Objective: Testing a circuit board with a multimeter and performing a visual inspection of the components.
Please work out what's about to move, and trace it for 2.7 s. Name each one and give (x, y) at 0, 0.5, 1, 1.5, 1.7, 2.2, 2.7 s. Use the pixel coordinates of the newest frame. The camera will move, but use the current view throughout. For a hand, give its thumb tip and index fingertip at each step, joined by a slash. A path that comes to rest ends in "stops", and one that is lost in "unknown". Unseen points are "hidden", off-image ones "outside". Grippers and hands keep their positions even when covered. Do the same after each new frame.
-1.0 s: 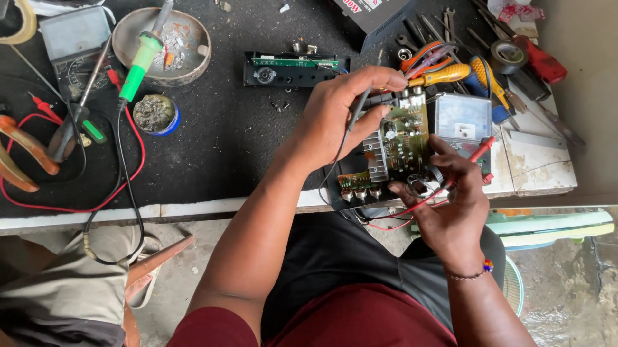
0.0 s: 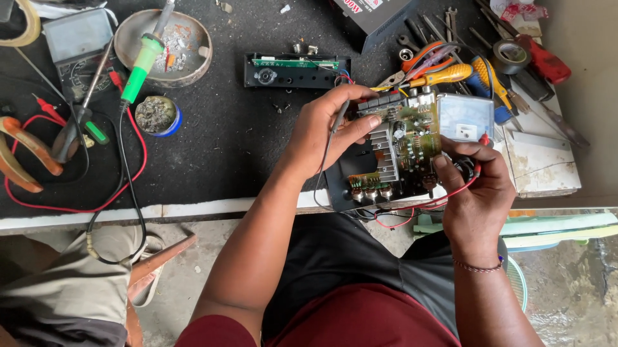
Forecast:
amplifier circuit board with heatsink: (398, 147) (390, 153) (395, 151) (385, 150) (384, 153) (381, 154) (387, 153)
black multimeter probe: (341, 115) (324, 127) (338, 155) (336, 161) (332, 165) (325, 167) (337, 168)
red multimeter probe: (481, 150) (462, 162) (464, 157) (459, 158) (460, 160) (457, 161) (472, 157)
left hand: (377, 121)/(376, 100) (365, 121)/(357, 97) (381, 170)/(372, 127) (383, 183)/(371, 138) (379, 182)/(369, 140) (369, 180)/(364, 135) (380, 185)/(374, 143)
right hand: (440, 159)/(456, 150) (433, 164)/(450, 156) (436, 161)/(456, 156) (425, 168)/(443, 161) (416, 175)/(437, 164) (411, 188)/(433, 171) (413, 182)/(435, 167)

